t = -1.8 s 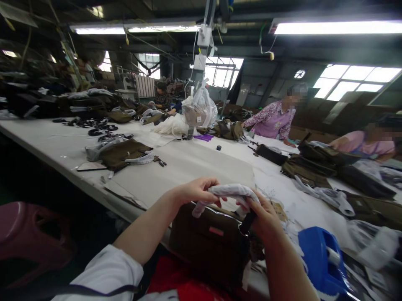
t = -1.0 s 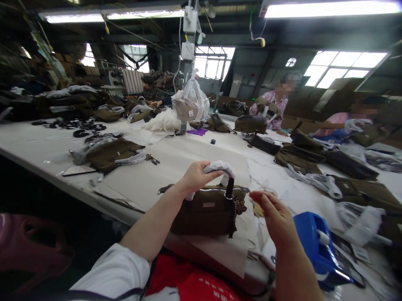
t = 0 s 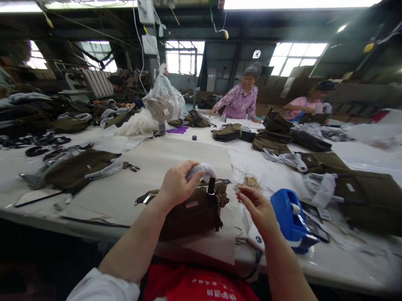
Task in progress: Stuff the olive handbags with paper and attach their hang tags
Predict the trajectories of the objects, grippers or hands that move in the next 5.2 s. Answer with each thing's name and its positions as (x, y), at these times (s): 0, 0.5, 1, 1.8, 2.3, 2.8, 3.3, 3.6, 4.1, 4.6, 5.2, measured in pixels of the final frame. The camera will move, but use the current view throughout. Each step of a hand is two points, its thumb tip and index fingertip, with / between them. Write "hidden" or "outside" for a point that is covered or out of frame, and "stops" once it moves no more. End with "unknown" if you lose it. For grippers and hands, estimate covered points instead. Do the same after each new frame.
olive handbag with wrapped handles and charm: (190, 213) (187, 217) (186, 225) (193, 220) (199, 221) (198, 222) (192, 218) (191, 216) (188, 226) stops
white paper strip: hidden hidden hidden hidden hidden hidden hidden (287, 194) (206, 187) (210, 185) (201, 183)
left hand: (203, 171)/(201, 169) (200, 174)/(196, 182) (199, 206)/(195, 178) (208, 180)/(205, 171) (212, 185)/(211, 173) (208, 189)/(208, 177) (201, 177)/(202, 172) (202, 176)/(203, 170) (194, 172)/(198, 174) (200, 176)/(200, 177) (197, 178)/(198, 175)
right hand: (240, 194)/(239, 188) (208, 178)/(204, 180) (217, 185)/(208, 175) (216, 181)/(209, 174) (220, 190)/(215, 187) (258, 197)/(258, 198) (275, 202)/(275, 204) (286, 197)/(289, 202) (204, 190)/(200, 191) (210, 202)/(208, 198) (200, 184)/(200, 187)

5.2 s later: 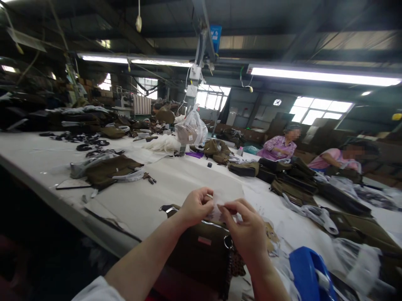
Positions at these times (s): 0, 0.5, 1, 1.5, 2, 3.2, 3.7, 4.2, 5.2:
olive handbag with wrapped handles and charm: (202, 251) (201, 251) (201, 252) (205, 253) (205, 249) (202, 250) (197, 253) (197, 235) (198, 236)
white paper strip: (217, 211) (216, 204) (215, 210) (213, 222) (221, 209) (224, 200) (220, 204) (216, 193) (220, 191)
left hand: (217, 204)/(218, 201) (217, 198)/(215, 206) (218, 203)/(213, 213) (220, 208)/(211, 220) (218, 212)/(212, 224) (184, 189)/(192, 179) (163, 219)/(175, 221) (171, 214)/(176, 215) (168, 217)/(168, 214)
right hand: (221, 209)/(220, 212) (218, 198)/(221, 204) (221, 201)/(218, 202) (221, 207)/(218, 213) (227, 191)/(230, 205) (224, 229)/(227, 227) (253, 249)/(245, 235) (247, 236)/(237, 232) (264, 245)/(262, 244)

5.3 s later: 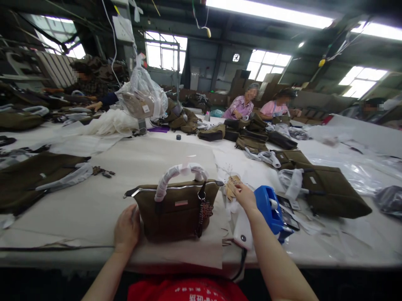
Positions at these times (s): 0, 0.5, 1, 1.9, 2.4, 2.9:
brown hang tag with white label: (233, 187) (238, 186) (239, 193) (179, 238) (167, 248) (150, 231)
left hand: (137, 211)/(138, 206) (139, 212)/(139, 208) (127, 235)/(134, 223) (182, 247)/(183, 226) (163, 229)/(166, 231) (147, 221)/(152, 216)
right hand: (235, 189)/(234, 187) (241, 185)/(240, 186) (243, 198)/(244, 195) (198, 229)/(197, 229) (203, 235)/(198, 233) (178, 197)/(176, 200)

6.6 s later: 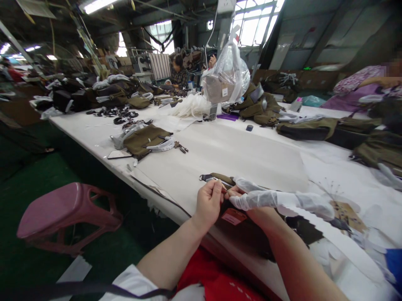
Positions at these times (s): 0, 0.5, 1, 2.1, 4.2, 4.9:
olive handbag with wrapped handles and charm: (251, 230) (252, 230) (256, 231) (253, 233) (240, 221) (253, 199)
white paper strip: (289, 203) (289, 203) (289, 203) (289, 203) (264, 179) (290, 165)
brown hang tag with white label: (233, 217) (234, 217) (234, 217) (236, 223) (223, 192) (223, 192)
left hand: (220, 181)/(224, 193) (220, 183)/(226, 192) (222, 182)/(229, 190) (230, 185)/(229, 197) (193, 195)/(191, 184) (204, 193)/(203, 183)

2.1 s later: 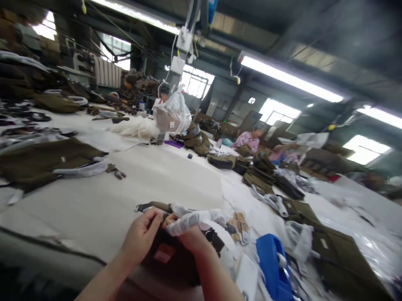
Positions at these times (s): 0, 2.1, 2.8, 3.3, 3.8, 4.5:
olive handbag with wrapped handles and charm: (179, 259) (171, 250) (185, 223) stops
white paper strip: (206, 218) (190, 204) (205, 192) stops
brown hang tag with white label: (165, 253) (159, 221) stops
left hand: (163, 214)/(162, 226) (123, 232)/(123, 217) (137, 227)/(137, 214) (164, 243)/(154, 257) (162, 244)/(154, 252) (163, 245)/(155, 252)

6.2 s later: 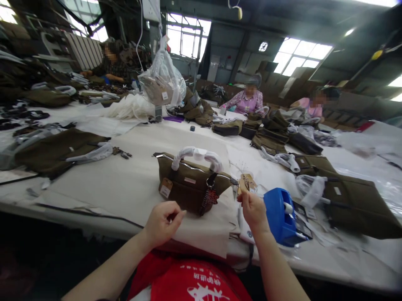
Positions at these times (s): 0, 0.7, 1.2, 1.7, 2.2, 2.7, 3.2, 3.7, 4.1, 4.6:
left hand: (184, 212)/(180, 218) (197, 216)/(192, 229) (206, 199)/(205, 204) (205, 190)/(207, 188) (210, 191)/(209, 192) (210, 194)/(208, 193) (206, 196)/(207, 196) stops
right hand: (244, 192)/(239, 203) (241, 207)/(237, 205) (219, 205)/(216, 206) (211, 198)/(208, 198) (209, 208)/(204, 209) (211, 212)/(208, 218) (215, 203)/(211, 204) (213, 200)/(209, 202) stops

